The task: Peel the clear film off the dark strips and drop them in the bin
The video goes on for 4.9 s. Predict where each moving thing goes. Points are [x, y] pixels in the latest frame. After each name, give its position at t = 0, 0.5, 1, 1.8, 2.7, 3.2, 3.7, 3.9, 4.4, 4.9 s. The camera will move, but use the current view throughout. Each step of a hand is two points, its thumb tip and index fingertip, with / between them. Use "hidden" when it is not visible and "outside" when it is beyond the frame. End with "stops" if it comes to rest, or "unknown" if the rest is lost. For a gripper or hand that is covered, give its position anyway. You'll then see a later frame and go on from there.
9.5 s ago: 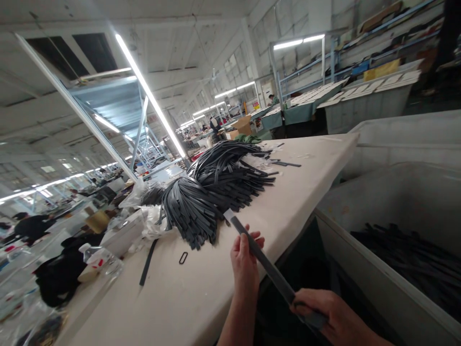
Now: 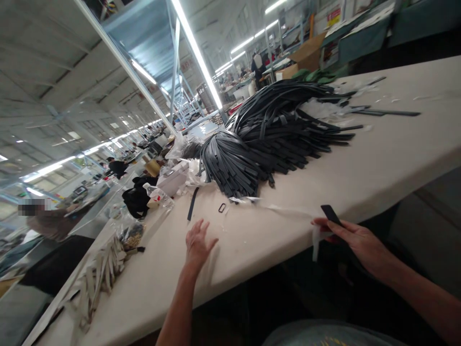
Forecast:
dark strip: [340, 218] [340, 222] [354, 217] [355, 217] [353, 215] [413, 283] [388, 273] [388, 276] [396, 278] [395, 276]
clear plastic film sleeve: [284, 209] [287, 214] [324, 213] [334, 220] [336, 224] [321, 216] [328, 217] stops
left hand: [213, 235]/[210, 225] [322, 244]/[322, 237] [358, 275]/[341, 274] [351, 276]/[349, 284] [374, 299]/[373, 310] [359, 236]/[355, 244] [373, 245]/[368, 252] [377, 249]/[375, 257] [363, 243]/[360, 256] [362, 243]/[361, 253]

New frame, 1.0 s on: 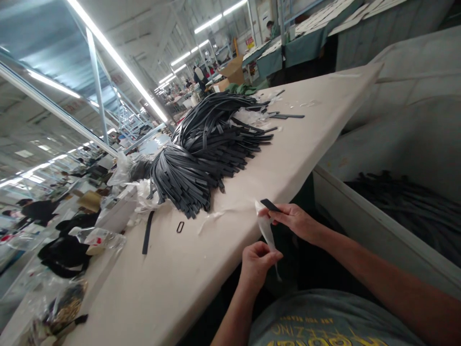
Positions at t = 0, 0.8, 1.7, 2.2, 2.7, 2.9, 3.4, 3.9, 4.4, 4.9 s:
dark strip: [272, 207] [274, 206] [272, 205] [313, 245] [301, 243] [301, 245] [304, 245] [304, 244] [300, 248] [300, 246]
clear plastic film sleeve: [256, 209] [263, 212] [266, 214] [254, 212] [258, 212] [259, 213] [259, 212] [259, 212] [259, 214] [258, 210]
left hand: [284, 253]/[277, 256] [281, 256]/[282, 262] [298, 267]/[301, 275] [278, 221]/[279, 227] [286, 226]/[287, 231] [288, 228]/[292, 233] [281, 226]/[284, 236] [281, 226]/[285, 233] [283, 228]/[286, 233] [277, 228]/[280, 237]
right hand: [267, 212]/[259, 215] [268, 209]/[263, 212] [268, 207]/[261, 209] [310, 251]/[313, 268] [297, 248]/[301, 265] [297, 247]/[303, 266] [303, 250]/[305, 267] [303, 249]/[303, 265] [299, 253]/[302, 269] [299, 250]/[301, 267]

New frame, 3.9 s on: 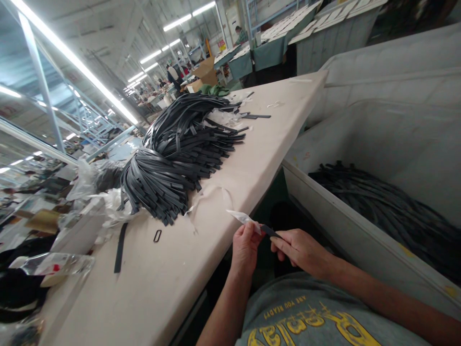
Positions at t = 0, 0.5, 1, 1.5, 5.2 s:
dark strip: [272, 234] [270, 238] [269, 236] [267, 241] [321, 269]
clear plastic film sleeve: [232, 210] [232, 212] [231, 208] [235, 206] [284, 247]
left hand: [252, 220]/[256, 226] [254, 222]/[257, 226] [248, 222]/[253, 231] [254, 226]/[259, 230] [300, 255]/[299, 256]

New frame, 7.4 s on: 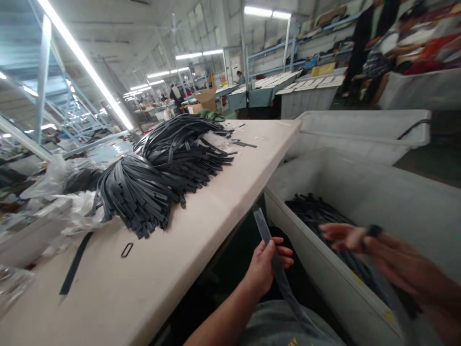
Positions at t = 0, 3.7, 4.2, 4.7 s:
clear plastic film sleeve: hidden [95, 222] [71, 215] [162, 212]
left hand: [273, 238]/[280, 240] [106, 218]/[111, 220] [90, 211]/[94, 217] [171, 203]/[164, 217]

